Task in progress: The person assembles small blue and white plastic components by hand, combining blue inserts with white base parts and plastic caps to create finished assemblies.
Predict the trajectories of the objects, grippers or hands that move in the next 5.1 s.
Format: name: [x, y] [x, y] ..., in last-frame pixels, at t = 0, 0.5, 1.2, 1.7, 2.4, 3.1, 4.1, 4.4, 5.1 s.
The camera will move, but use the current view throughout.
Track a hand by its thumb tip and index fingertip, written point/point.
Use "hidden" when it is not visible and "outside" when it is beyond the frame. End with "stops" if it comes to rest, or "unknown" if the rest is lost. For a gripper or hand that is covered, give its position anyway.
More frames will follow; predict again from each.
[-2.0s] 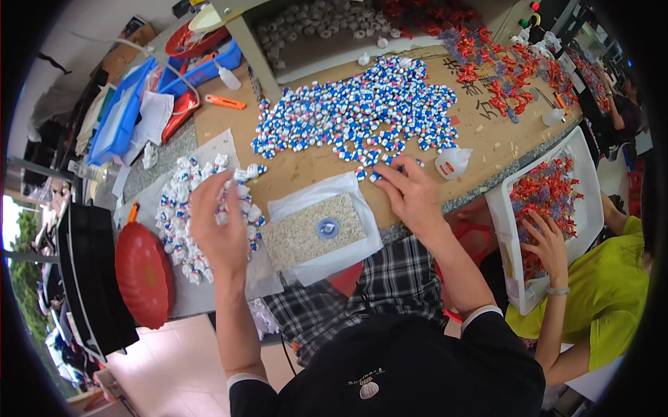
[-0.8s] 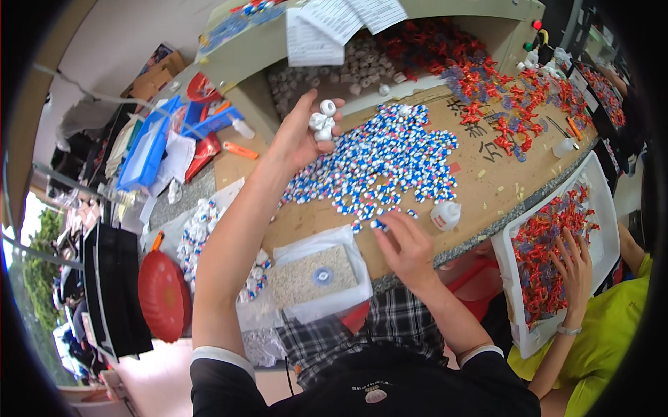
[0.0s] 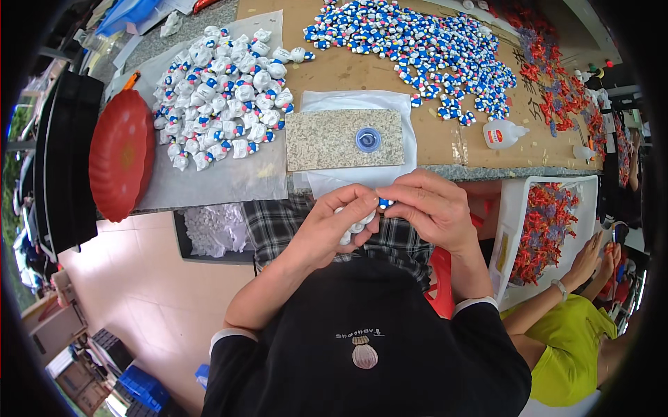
handful of white plastic parts: [355, 223] [345, 213] [336, 194] [333, 199] [162, 86] [339, 219] [335, 195] [344, 195] [331, 199]
small blue and white insert: [385, 203] [372, 139] [372, 177] [363, 190] hidden hidden hidden hidden hidden
small blue and white insert: hidden hidden hidden [414, 100] [414, 100] [420, 138] [388, 148] [370, 179] [360, 190]
left hand: [370, 195]/[381, 203] [344, 187]/[366, 183] [353, 190]/[354, 179] [357, 196]/[355, 182] [184, 53]/[176, 56] [325, 184]/[352, 194] [347, 197]/[344, 169] [356, 203]/[356, 173] [355, 199]/[349, 179]
right hand: [391, 209]/[385, 192] [381, 145]/[378, 133] [382, 177]/[373, 166] [368, 193]/[363, 184] [426, 110]/[426, 96] [427, 142]/[424, 128] [395, 150]/[387, 138] [380, 179]/[371, 168] [366, 194]/[359, 179]

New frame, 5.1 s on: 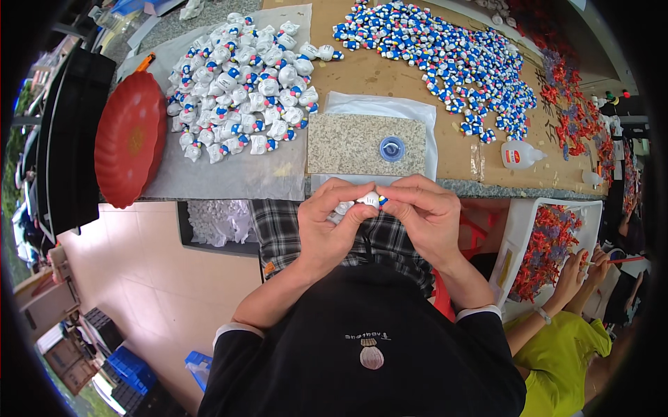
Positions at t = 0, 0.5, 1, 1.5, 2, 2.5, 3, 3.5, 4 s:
handful of white plastic parts: [350, 206] [305, 160] [329, 184] [352, 207] [357, 207] [353, 203] [355, 201] [343, 195] [168, 86]
small blue and white insert: [381, 200] [342, 149] hidden hidden hidden hidden hidden hidden hidden
small blue and white insert: hidden hidden [444, 95] [428, 149] [408, 155] [396, 147] [385, 195] [375, 188] hidden
left hand: [374, 208]/[370, 187] [318, 158]/[317, 136] [168, 90]/[164, 81] [340, 193]/[361, 181] [353, 204]/[368, 187] [348, 204]/[366, 190] [368, 208]/[365, 184] [363, 199]/[360, 177] [182, 75]/[169, 68]
right hand: [385, 204]/[380, 189] [392, 177]/[389, 152] [448, 100]/[451, 92] [430, 154]/[426, 141] [416, 160]/[414, 147] [407, 154]/[404, 142] [395, 195]/[387, 184] [376, 195]/[371, 178] [462, 103]/[461, 96]

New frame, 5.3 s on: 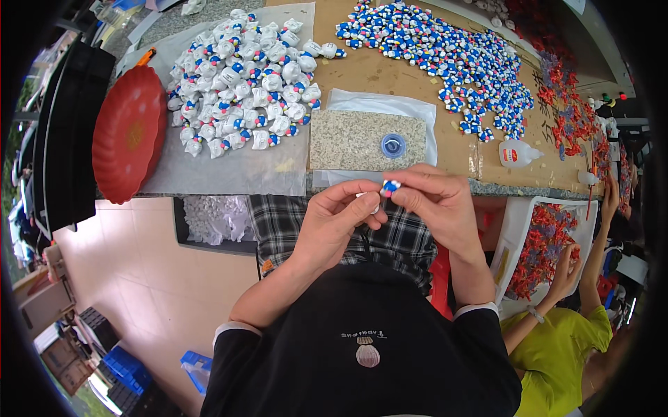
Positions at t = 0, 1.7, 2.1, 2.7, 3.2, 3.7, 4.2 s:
left hand: [368, 200]/[378, 187] [369, 204]/[373, 178] [363, 201]/[366, 178] [178, 53]/[168, 47] [454, 15]/[455, 6] [470, 7]/outside outside
right hand: [399, 191]/[392, 172] [391, 197]/[384, 178] [381, 196]/[377, 182] [459, 124]/[459, 113] [438, 111]/[444, 101] [431, 111]/[436, 96] [427, 109]/[435, 97]

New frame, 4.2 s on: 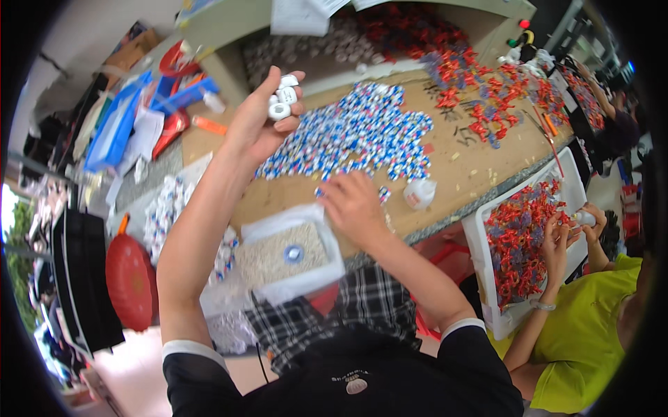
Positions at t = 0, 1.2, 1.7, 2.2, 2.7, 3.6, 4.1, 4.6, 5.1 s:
handful of white plastic parts: [283, 98] [303, 315] [298, 317] [287, 303] [296, 303] [280, 308] [171, 224] [226, 283] [266, 309]
small blue and white insert: [319, 192] [316, 263] [296, 251] [312, 257] [303, 295] [300, 295] hidden hidden hidden
small blue and white insert: hidden hidden hidden hidden hidden hidden [338, 198] [343, 198] [316, 236]
left hand: [273, 69]/[298, 78] [289, 292]/[316, 288] [289, 302]/[308, 292] [300, 302]/[299, 287] [311, 301]/[300, 288] [300, 302]/[284, 290] [185, 218]/[169, 207] [224, 277]/[229, 254] [262, 301]/[272, 286]
right hand: [324, 201]/[324, 188] [321, 268]/[313, 257] [309, 252]/[299, 246] [317, 257]/[307, 250] [311, 290]/[303, 286] [304, 293]/[294, 286] [348, 201]/[346, 189] [346, 205]/[346, 192] [326, 235]/[321, 226]

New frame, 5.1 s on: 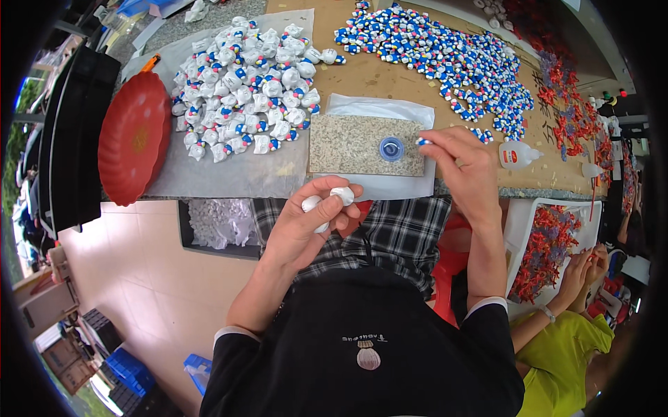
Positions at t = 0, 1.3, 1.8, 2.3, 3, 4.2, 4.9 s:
handful of white plastic parts: [326, 204] [346, 198] [247, 73] [321, 194] [367, 216] [344, 201] [338, 205]
small blue and white insert: [423, 142] [378, 188] hidden hidden hidden hidden hidden
small blue and white insert: hidden hidden [465, 128] [467, 129] [374, 204] [386, 185] [370, 200]
left hand: [330, 192]/[344, 178] [373, 204]/[368, 181] [272, 62]/[259, 44] [308, 159]/[332, 151] [359, 203]/[371, 196] [368, 210]/[359, 180] [361, 212]/[358, 188]
right hand: [431, 146]/[429, 135] [381, 193]/[376, 180] [466, 134]/[468, 120] [468, 139]/[472, 127] [382, 209]/[372, 187] [396, 188]/[388, 171] [372, 207]/[368, 189]

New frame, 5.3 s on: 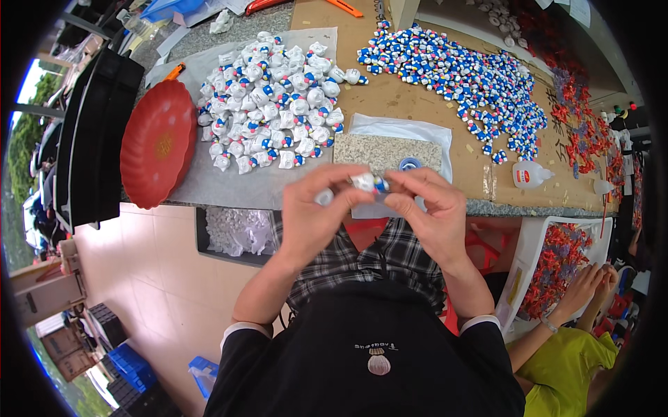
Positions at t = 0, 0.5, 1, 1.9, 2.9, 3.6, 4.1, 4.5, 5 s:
handful of white plastic parts: [342, 189] [352, 203] [361, 216] [382, 233] [381, 211] [213, 85] hidden hidden hidden
small blue and white insert: [500, 157] [494, 155] [473, 158] [413, 167] [394, 211] hidden hidden hidden hidden
small blue and white insert: hidden hidden hidden [498, 157] [498, 157] [498, 157] [498, 157] [496, 161] [480, 156]
left hand: [360, 188]/[358, 167] [263, 95]/[266, 86] [352, 201]/[373, 198] [383, 228]/[397, 220] [383, 220]/[383, 198] [229, 83]/[216, 77] [210, 73]/[200, 68] [349, 50]/[349, 41] outside
right hand: [395, 197]/[393, 176] [492, 161]/[498, 151] [477, 165]/[479, 157] [424, 173]/[420, 161] [397, 220]/[394, 201] [453, 172]/[455, 153] [495, 174]/[500, 163] [492, 166]/[501, 155] [475, 165]/[483, 152]

